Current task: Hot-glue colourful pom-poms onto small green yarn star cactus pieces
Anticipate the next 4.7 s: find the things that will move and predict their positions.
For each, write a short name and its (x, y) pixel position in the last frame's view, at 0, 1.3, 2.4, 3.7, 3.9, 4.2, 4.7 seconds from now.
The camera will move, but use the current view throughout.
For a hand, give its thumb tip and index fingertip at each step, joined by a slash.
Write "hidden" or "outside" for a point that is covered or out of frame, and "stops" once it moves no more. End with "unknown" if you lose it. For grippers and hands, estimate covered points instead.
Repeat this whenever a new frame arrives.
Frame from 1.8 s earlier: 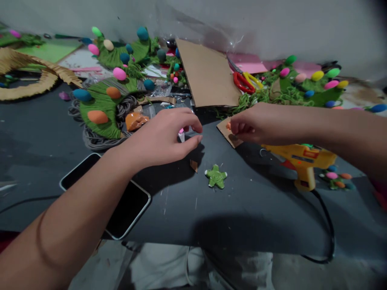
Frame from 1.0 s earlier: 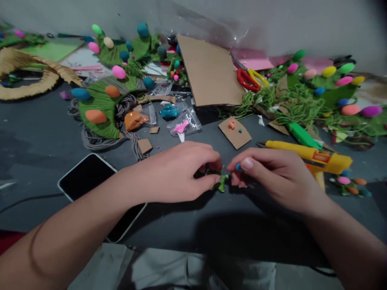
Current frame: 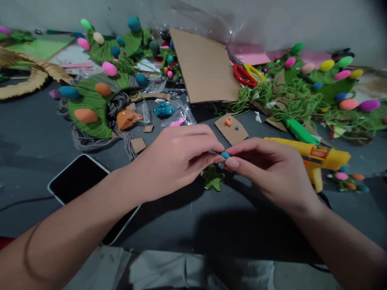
left hand: (223, 155)/(223, 161) (227, 157)/(222, 163) (216, 146)/(220, 143) (228, 161)/(226, 146) (229, 160)/(226, 147) (228, 162)/(226, 148) (224, 157)/(225, 156)
right hand: (222, 171)/(227, 155) (229, 159)/(227, 157) (234, 162)/(218, 150) (229, 166)/(222, 158) (229, 166)/(222, 162) (231, 168)/(221, 166) (227, 166)/(230, 166)

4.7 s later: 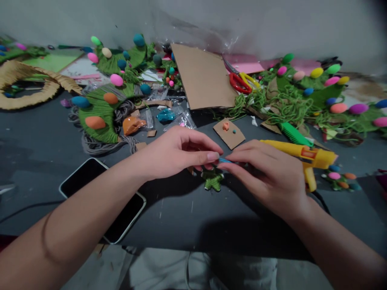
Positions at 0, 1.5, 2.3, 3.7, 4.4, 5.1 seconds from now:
left hand: (222, 158)/(223, 157) (223, 163)/(221, 149) (218, 159)/(213, 157) (219, 149)/(216, 146) (221, 156)/(223, 154) (209, 154)/(209, 153)
right hand: (225, 166)/(227, 167) (221, 168)/(214, 165) (242, 150)/(238, 148) (240, 132)/(253, 134) (219, 184)/(211, 182) (231, 168)/(218, 165)

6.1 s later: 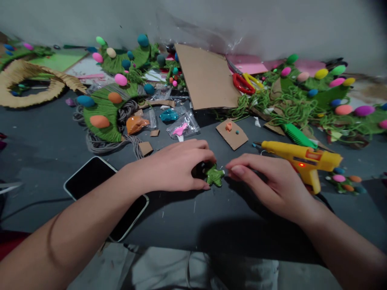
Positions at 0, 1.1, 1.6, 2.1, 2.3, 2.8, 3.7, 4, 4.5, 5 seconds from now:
yellow hot glue gun: (304, 159) (304, 159) (323, 159) (345, 159) (308, 182) (282, 182) (287, 189) (311, 171) (312, 162) (312, 163)
small blue pom-pom: hidden (216, 160) (213, 151) (215, 160) (215, 164) (219, 171) hidden hidden (219, 170) (227, 169)
left hand: (210, 186)/(213, 165) (228, 167)/(224, 159) (225, 160)/(220, 154) (226, 162)/(220, 162) (221, 168)/(222, 163) (224, 176)/(220, 174) (225, 168)/(219, 173) (224, 170)/(220, 171) (219, 176)/(224, 170) (237, 171)/(226, 181)

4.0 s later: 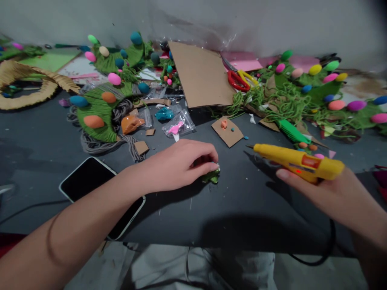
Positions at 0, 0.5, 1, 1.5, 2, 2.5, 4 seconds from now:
yellow hot glue gun: (301, 165) (303, 157) stops
small blue pom-pom: hidden (214, 167) (221, 165) (229, 164) (217, 172) stops
left hand: (218, 167)/(216, 168) (214, 173)/(219, 167) (230, 167)/(220, 178) (223, 159)/(211, 173) (208, 186)/(201, 165) (205, 180)/(199, 167) (200, 152)/(194, 151)
right hand: (275, 172)/(273, 161) (278, 165)/(290, 165) unknown

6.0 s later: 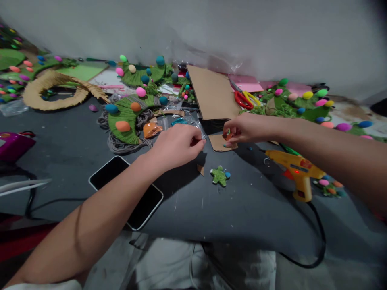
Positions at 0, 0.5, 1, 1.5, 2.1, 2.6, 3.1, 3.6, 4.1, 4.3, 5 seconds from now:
small cardboard square with clay bits: (222, 142) (223, 141) (225, 139) (226, 137) (227, 135) stops
left hand: (204, 141)/(195, 148) (205, 142)/(195, 149) (204, 142)/(195, 150) (203, 142)/(194, 149) (203, 143)/(193, 149) (204, 143)/(194, 150) (205, 143)/(195, 150) (204, 143)/(194, 150) (217, 170)/(214, 170) (217, 170)/(215, 167) (221, 168)/(219, 167)
right hand: (227, 141)/(228, 139) (231, 135)/(229, 138) (225, 134)/(236, 135) (234, 130)/(233, 133) (236, 131)/(235, 131) (233, 129)/(234, 131) (242, 129)/(229, 134) (238, 114)/(235, 114) (226, 164)/(224, 166) (233, 163)/(222, 162) (233, 163)/(228, 159)

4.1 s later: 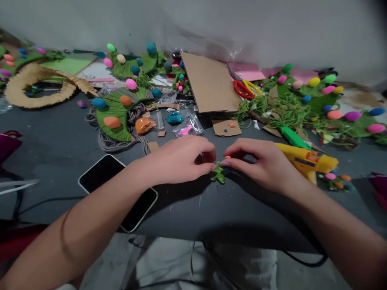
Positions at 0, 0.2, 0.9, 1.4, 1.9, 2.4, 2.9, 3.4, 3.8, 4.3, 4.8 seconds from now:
small orange pom-pom: (227, 157) (230, 156) (235, 154) (239, 152) (238, 150) (239, 153) (234, 153) (229, 154) (221, 133) hidden hidden
left hand: (216, 167)/(213, 167) (216, 166)/(214, 164) (220, 164)/(217, 163) (217, 158)/(219, 152) (217, 156)/(220, 151) (217, 158)/(232, 143) (222, 162)/(234, 145) (229, 158)/(235, 152) (228, 140)/(221, 141) (227, 138)/(221, 140) (235, 147)/(227, 159)
right hand: (226, 161)/(223, 163) (233, 159)/(221, 158) (233, 159)/(228, 155) (239, 150)/(237, 150) (235, 153)/(232, 144) (235, 150)/(230, 155) (229, 157)/(231, 153) (231, 153)/(236, 149) (232, 159)/(235, 134) (245, 148)/(245, 124) (236, 160)/(234, 137)

